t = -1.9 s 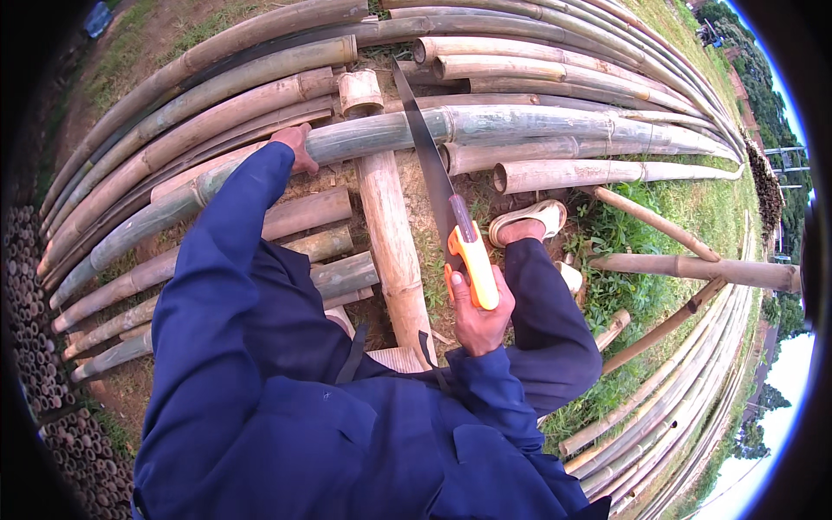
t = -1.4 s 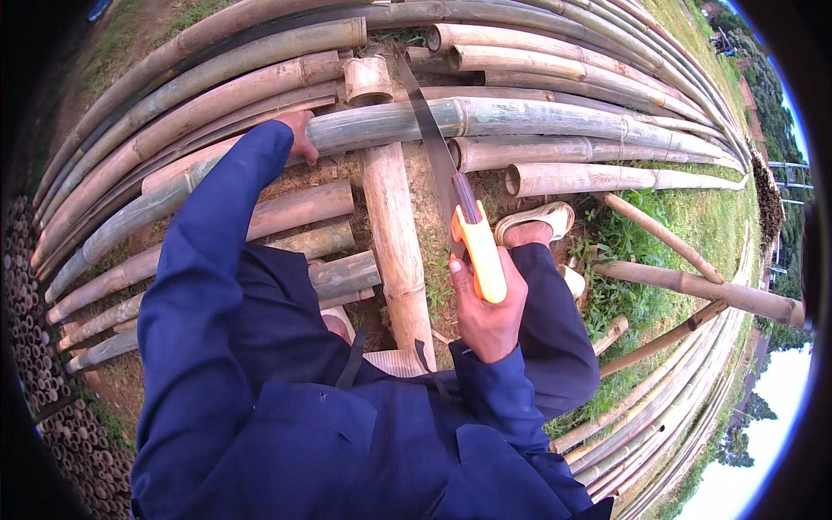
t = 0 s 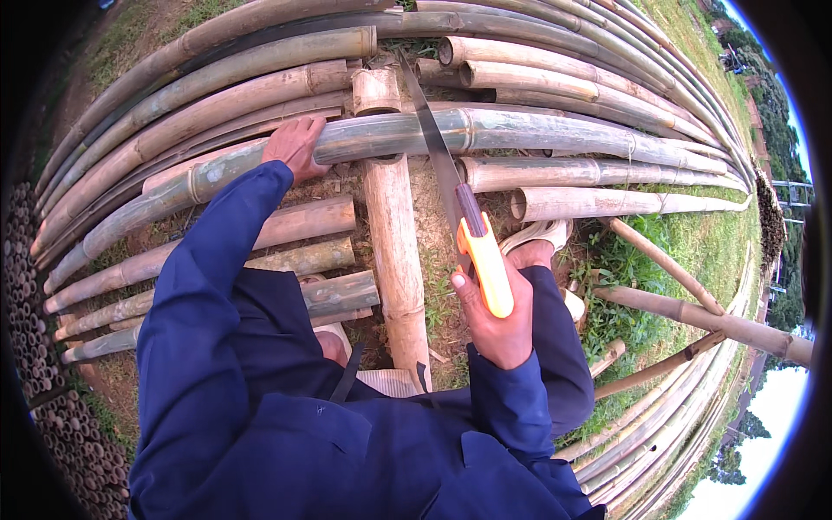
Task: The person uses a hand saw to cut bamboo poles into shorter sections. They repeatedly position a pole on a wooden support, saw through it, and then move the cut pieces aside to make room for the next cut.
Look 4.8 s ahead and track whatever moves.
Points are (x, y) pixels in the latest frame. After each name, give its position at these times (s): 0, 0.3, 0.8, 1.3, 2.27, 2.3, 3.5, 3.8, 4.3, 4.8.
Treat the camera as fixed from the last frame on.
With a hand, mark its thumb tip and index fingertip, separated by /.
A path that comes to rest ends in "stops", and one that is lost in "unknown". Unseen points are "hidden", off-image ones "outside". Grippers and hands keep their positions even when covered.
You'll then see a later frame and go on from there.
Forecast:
hand saw with orange handle: (460, 195) (475, 236) (459, 233) (454, 184) (449, 217) (452, 233) (452, 189) (458, 242) (451, 223) (452, 212)
right hand: (458, 280)/(469, 274) (468, 321)/(477, 310) (452, 324)/(459, 310) (448, 279)/(456, 273) (449, 303)/(456, 301) (452, 319)/(458, 316) (446, 272)/(451, 271) (456, 320)/(462, 302) (459, 299)/(463, 293) (467, 298)/(467, 294)

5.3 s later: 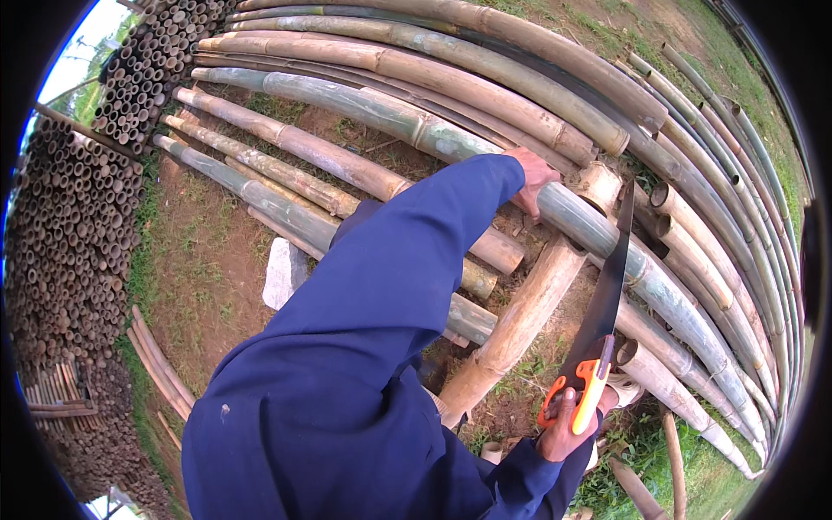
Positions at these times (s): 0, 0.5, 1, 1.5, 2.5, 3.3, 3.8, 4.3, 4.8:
hand saw with orange handle: (599, 322) (586, 333) (603, 347) (608, 338) (630, 287) (597, 361) (589, 357) (609, 321) (614, 359)
thick gray-green bamboo pole: (562, 208) (553, 206) (569, 221) (565, 217) (569, 213) (563, 212) (563, 210) (561, 215) (556, 230)
left hand: (531, 217)/(546, 183) (515, 208)/(535, 172) (532, 224)/(549, 186) (537, 225)/(550, 184) (541, 220)/(554, 181) (538, 221)/(548, 183) (539, 221)/(551, 183) (539, 224)/(554, 188) (526, 235)/(544, 200)
right hand: (575, 386)/(568, 392) (539, 386)/(547, 382) (558, 402)/(570, 394) (567, 388)/(575, 384) (582, 344)/(582, 349) (560, 412)/(572, 402) (554, 402)/(559, 398) (568, 373)/(571, 373) (574, 427)/(590, 414)

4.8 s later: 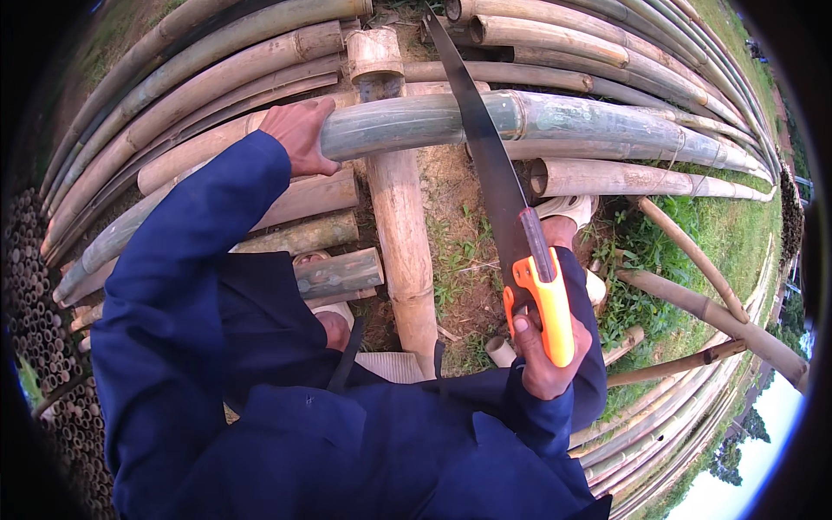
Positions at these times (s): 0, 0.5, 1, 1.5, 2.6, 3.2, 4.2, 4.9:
hand saw with orange handle: (510, 214) (480, 240) (468, 198) (461, 193) (453, 155) (458, 188) (460, 198) (483, 286)
thick gray-green bamboo pole: (358, 131) (357, 153) (356, 153) (353, 151) (351, 154) stops
left hand: (331, 163)/(323, 117) (327, 193)/(321, 149) (327, 191)/(324, 146) (325, 194)/(321, 146) (333, 142)/(317, 142) stops
right hand: (515, 318)/(525, 292) (481, 331)/(486, 319) (472, 294)/(476, 290) (468, 285)/(471, 279) (458, 249)/(461, 244) (465, 285)/(469, 276) (464, 288)/(469, 281) (477, 342)/(481, 327)

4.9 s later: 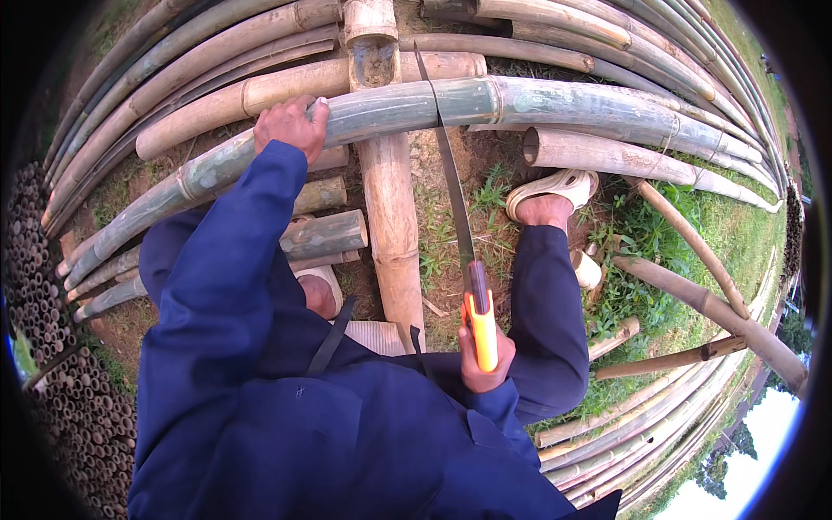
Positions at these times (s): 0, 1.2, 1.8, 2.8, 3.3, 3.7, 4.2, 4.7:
hand saw with orange handle: (469, 250) (451, 123) (450, 151) (627, 386) (600, 340) (613, 306) (613, 306) hidden
thick gray-green bamboo pole: (343, 118) (350, 110) (343, 114) (241, 144) (262, 137) (262, 137) (205, 160) (207, 194)
left hand: (321, 102)/(306, 101) (328, 97)/(313, 94) (323, 97)/(306, 101) (323, 89)/(307, 87) (279, 73)/(269, 60) (172, 191)/(188, 178) (187, 272)/(206, 259) (166, 228)/(193, 223)
right hand: (460, 309)/(464, 293) (442, 209)/(448, 212) (447, 238)/(451, 243) (574, 402)/(581, 396) (538, 366)/(544, 363) (591, 361)/(596, 354) (464, 98)/(478, 104) (477, 121)/(484, 135)

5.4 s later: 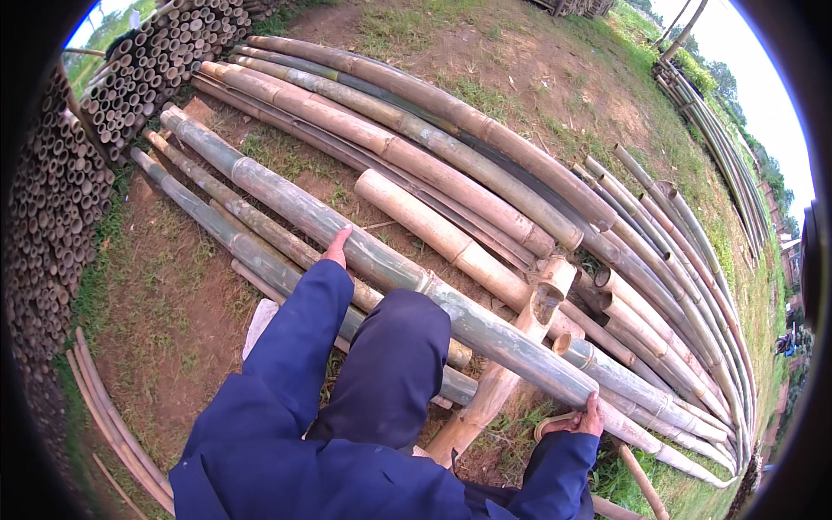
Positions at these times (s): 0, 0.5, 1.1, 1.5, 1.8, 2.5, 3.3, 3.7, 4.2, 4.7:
thick gray-green bamboo pole: (370, 257) (449, 174) (518, 119) stops
dark green bamboo pole: (266, 263) (266, 263) (266, 263) (266, 263) (266, 263) (266, 263) (288, 277) (326, 271) (378, 265) (486, 189)
left hand: (349, 225)/(350, 229) (432, 130)/(425, 138) (393, 182)/(391, 166) (428, 279)/(434, 280) (465, 328)/(475, 309) (396, 282)/(395, 282) (310, 293)/(294, 298) (318, 239)/(325, 245) (387, 262)/(380, 264) (449, 149)/(445, 156)
right hand: (597, 393)/(586, 395) (629, 391)/(619, 390) (668, 228)/(665, 227) (652, 338)/(632, 357) (628, 412)/(627, 402) (584, 453)/(590, 441) (466, 395)/(472, 370) (514, 385)/(530, 352) (544, 423)/(567, 396) (576, 383)/(607, 356)

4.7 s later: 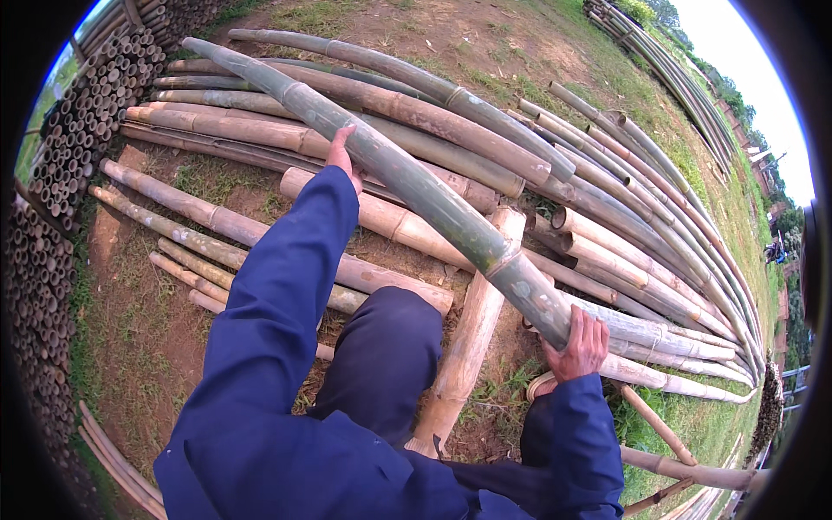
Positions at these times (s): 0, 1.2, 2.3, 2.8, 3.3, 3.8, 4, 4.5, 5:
dark green bamboo pole: (383, 159) (400, 70) stops
mottled yellowish bamboo pole: (214, 248) (214, 248) (277, 252) (308, 205) (432, 126) (484, 140) stops
left hand: (351, 129)/(355, 136) (367, 328)/(383, 315) (252, 236)/(264, 249) (328, 179)/(329, 185) (344, 208)/(345, 189) (329, 293)/(324, 280) (349, 290)/(350, 282) (408, 296)/(414, 273) (536, 317)/(537, 274)
right hand: (547, 336)/(574, 302) (458, 339)/(456, 322) (543, 314)/(539, 317) (611, 355)/(608, 351) (594, 225)/(593, 228) (525, 210)/(536, 197) (500, 259)/(506, 247) (492, 347)/(487, 349) (624, 403)/(638, 391)

